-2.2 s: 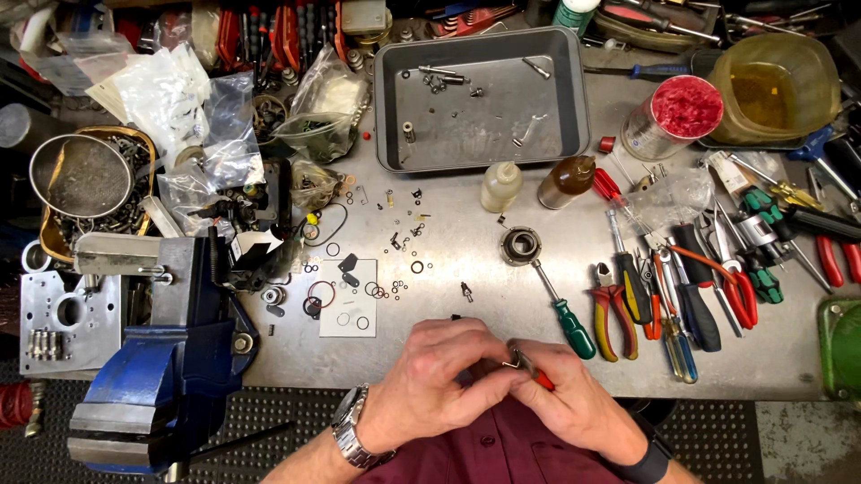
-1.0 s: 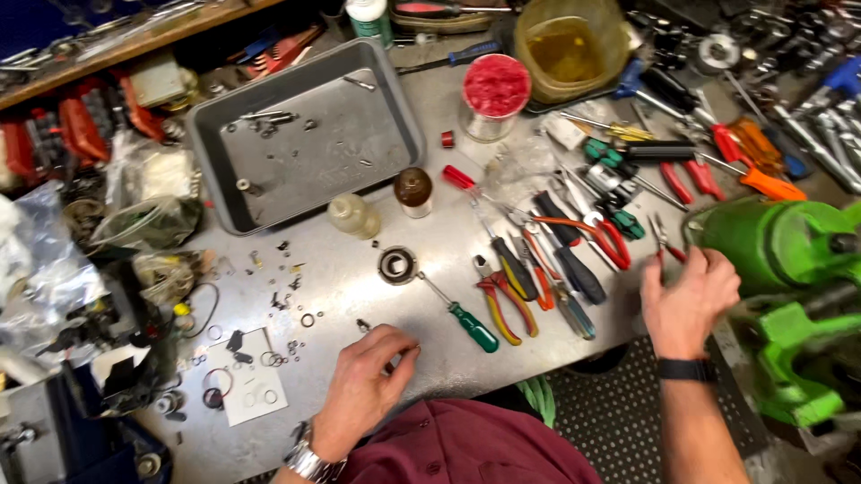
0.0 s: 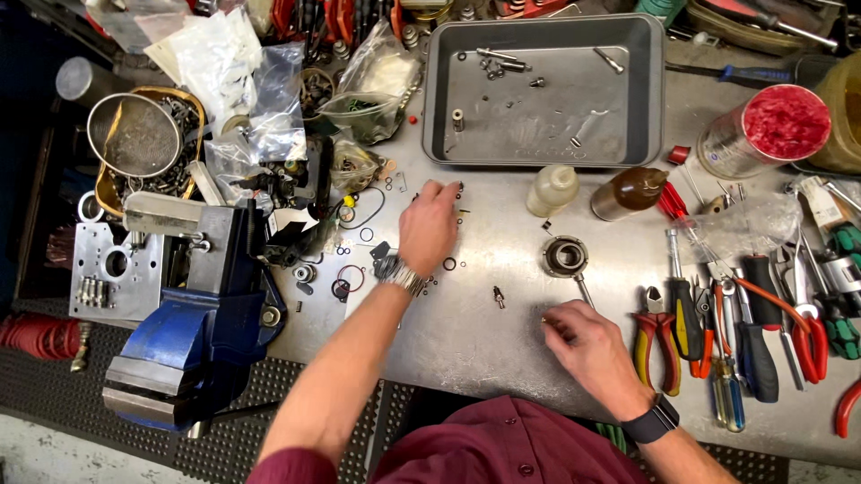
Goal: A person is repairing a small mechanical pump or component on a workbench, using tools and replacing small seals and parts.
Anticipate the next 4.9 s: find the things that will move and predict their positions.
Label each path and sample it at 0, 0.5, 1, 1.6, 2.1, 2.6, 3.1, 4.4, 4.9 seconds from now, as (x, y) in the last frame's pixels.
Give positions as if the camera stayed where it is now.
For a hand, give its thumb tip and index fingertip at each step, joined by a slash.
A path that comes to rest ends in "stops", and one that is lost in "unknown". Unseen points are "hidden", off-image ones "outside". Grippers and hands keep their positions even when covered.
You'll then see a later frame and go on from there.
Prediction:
round metal pump housing: (565, 255) (565, 255) (565, 255) (565, 255) (565, 255) (565, 255) (564, 252) (599, 245) (599, 245)
small brass and steel fitting: (543, 319) (551, 281) (545, 285) (545, 293) (530, 303) (525, 309) (527, 317) stops
small dark metal clip: (459, 187) (512, 223) (537, 279) (537, 295) (538, 304) hidden hidden hidden hidden
small brass-tipped pin: (431, 186) (431, 186) (431, 186) (431, 186) (431, 186) (431, 186) (431, 186) (431, 186) (427, 215)
left hand: (447, 216)/(458, 195) (509, 233)/(513, 219) (523, 294)/(532, 274) (531, 314)/(534, 300) (530, 320)/(523, 284) (492, 351)/(493, 326) (363, 448)/(370, 456) (356, 405)/(366, 386) (350, 416)/(360, 391)
right hand: (546, 329)/(544, 317) (550, 288)/(551, 275) (545, 294)/(548, 273) (542, 305)/(546, 284) (545, 313)/(542, 288) (531, 322)/(530, 316) (560, 264)/(591, 254) (502, 250)/(503, 246) (427, 192)/(438, 197)

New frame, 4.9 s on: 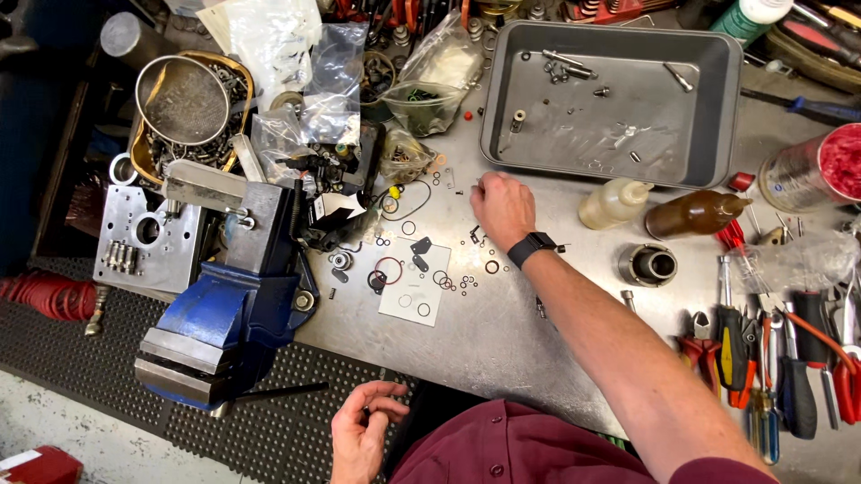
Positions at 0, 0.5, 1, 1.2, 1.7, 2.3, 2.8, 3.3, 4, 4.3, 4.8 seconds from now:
small brass-tipped pin: (488, 220) (489, 262) (522, 303) (525, 305) (525, 309) stops
left hand: (384, 413)/(396, 389) (473, 289)/(469, 262) (527, 313)/(523, 302) (525, 320)/(523, 308) (513, 299)/(505, 281) (473, 244)/(474, 235) (478, 246)/(473, 233) (477, 247)/(473, 243) (492, 255)/(487, 248) (490, 250)/(486, 246) (505, 253)/(498, 250)
right hand: (477, 193)/(486, 199) (495, 258)/(491, 264) (614, 324)/(611, 312) (623, 358)/(624, 341) (602, 363)/(603, 349) (585, 358)/(584, 345) (581, 354)/(581, 341) (517, 263)/(515, 252) (516, 263)/(513, 257) (534, 261)/(530, 252) (534, 261)/(529, 246)

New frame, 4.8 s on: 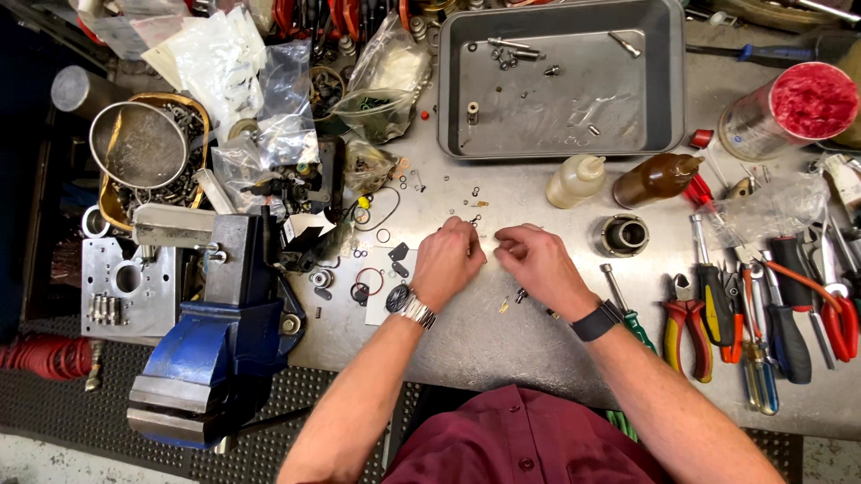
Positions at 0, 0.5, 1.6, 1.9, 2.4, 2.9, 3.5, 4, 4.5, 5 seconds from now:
steel vise handle: (272, 422) (272, 422) (272, 422) (272, 422) (272, 422) (272, 422) (272, 422) (185, 432) outside outside
tiny thin metal pin: hidden (515, 304) (527, 335) (531, 333) (527, 340) (410, 407) (204, 426) (205, 423) (200, 426) (205, 422)
left hand: (475, 248)/(468, 247) (512, 303)/(509, 289) (514, 340)/(515, 331) (515, 344)/(518, 338) (519, 357)/(519, 353) (394, 421)/(404, 419) (280, 454)/(287, 446) (175, 442)/(200, 422) (220, 448)/(253, 417) (211, 462)/(242, 468)
right hand: (502, 252)/(496, 238) (527, 307)/(526, 297) (542, 345)/(535, 333) (543, 343)/(540, 339) (538, 342)/(538, 352) (424, 405)/(435, 413) (217, 425)/(226, 436) (210, 423)/(214, 432) (206, 428)/(209, 434) (211, 423)/(215, 428)

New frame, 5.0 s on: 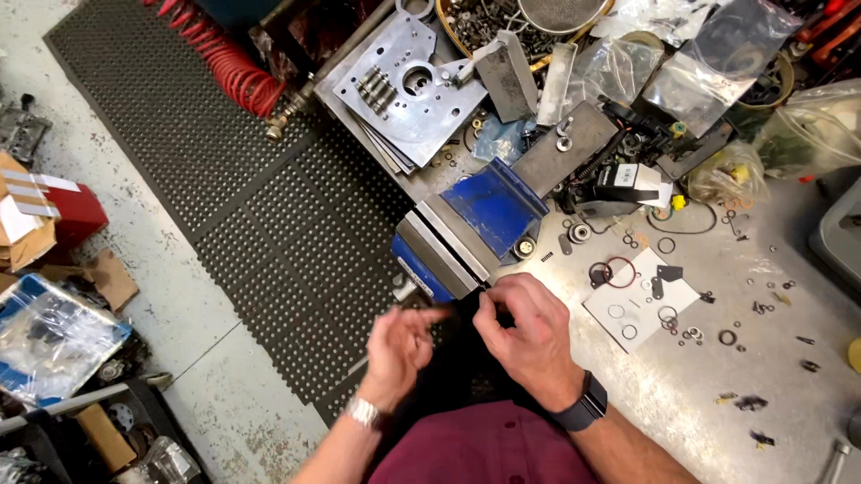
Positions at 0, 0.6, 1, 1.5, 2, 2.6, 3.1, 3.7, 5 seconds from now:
steel vise handle: (378, 339) (361, 275) (452, 346) (412, 298) (363, 234) (351, 231) (357, 238) (422, 297) (422, 297)
left hand: (388, 301)/(412, 331) (321, 286)/(361, 310) (412, 335)/(424, 365) (391, 284)/(435, 295) (374, 239)/(376, 232) (281, 163)/(308, 203) (311, 176)/(317, 210) (331, 218)/(343, 234) (523, 379)/(517, 365)
right hand: (488, 292)/(492, 301) (486, 287)/(490, 296) (487, 287)/(490, 296) (488, 287)/(491, 294) (488, 285)/(488, 292) (483, 281)/(486, 282) (485, 276)/(487, 286) (480, 278)/(484, 289) outside

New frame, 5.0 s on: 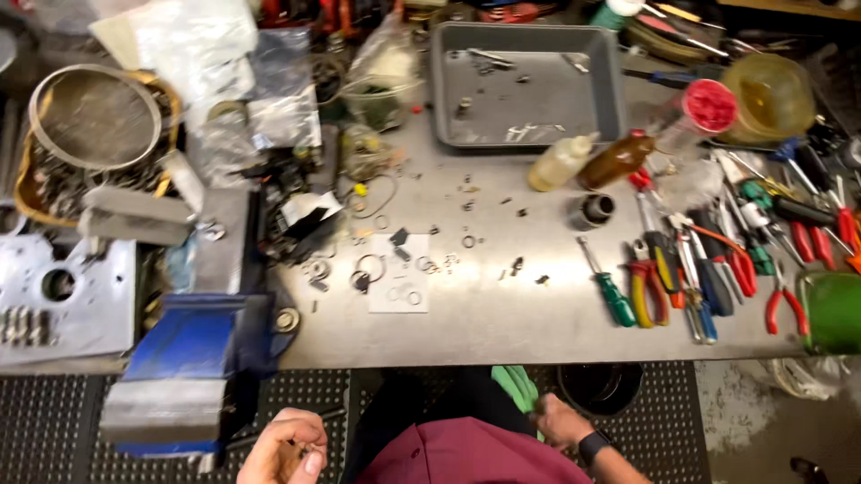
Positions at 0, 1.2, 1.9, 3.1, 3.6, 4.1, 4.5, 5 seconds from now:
small red-handled needle-nose pliers: (783, 296) outside (825, 242) outside outside outside outside outside
left hand: (322, 446)/(319, 435) (557, 356)/(546, 354) (648, 331)/(628, 316) outside (234, 472)/outside (242, 462)/(267, 479) (238, 460)/(262, 477) (241, 474)/outside
right hand: (524, 409)/(535, 410) (796, 292)/(804, 284) (694, 279)/(692, 268) outside outside outside outside outside

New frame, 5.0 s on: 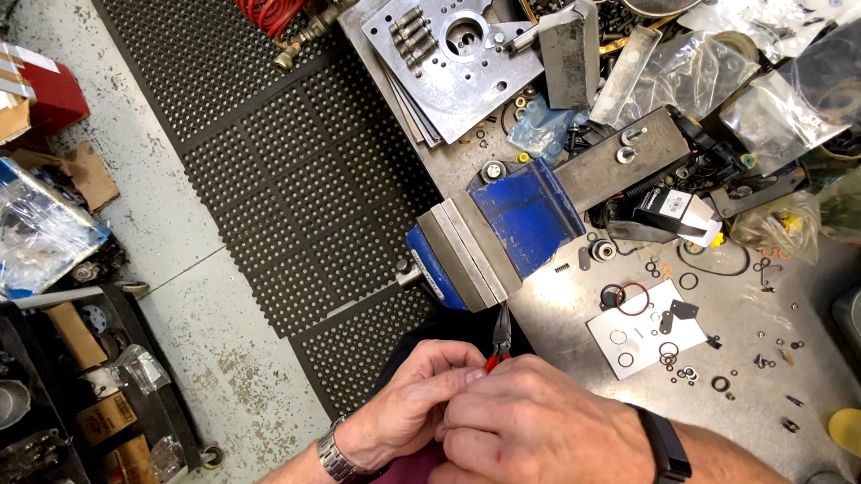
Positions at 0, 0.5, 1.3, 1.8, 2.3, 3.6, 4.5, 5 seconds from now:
small red-handled needle-nose pliers: (500, 344) (500, 341) (507, 331) (514, 323) (504, 332) (514, 325) (532, 320) hidden
steel vise handle: (366, 296) (366, 296) (366, 296) (366, 296) (366, 296) (366, 296) (428, 280) (368, 212)
left hand: (485, 372)/(477, 390) (488, 369)/(481, 392) (487, 388)/(505, 394) (486, 368)/(484, 361) (518, 315)/(461, 249) (524, 334)/(452, 259) (455, 287)/(468, 306) (300, 218)/(353, 209)
right hand: (427, 468)/(478, 449) (428, 473)/(467, 453) (491, 413)/(531, 406) (577, 395)/(551, 373) (543, 361)/(543, 376) (608, 362)/(560, 364) (504, 310)/(511, 310) (511, 301)/(511, 311)

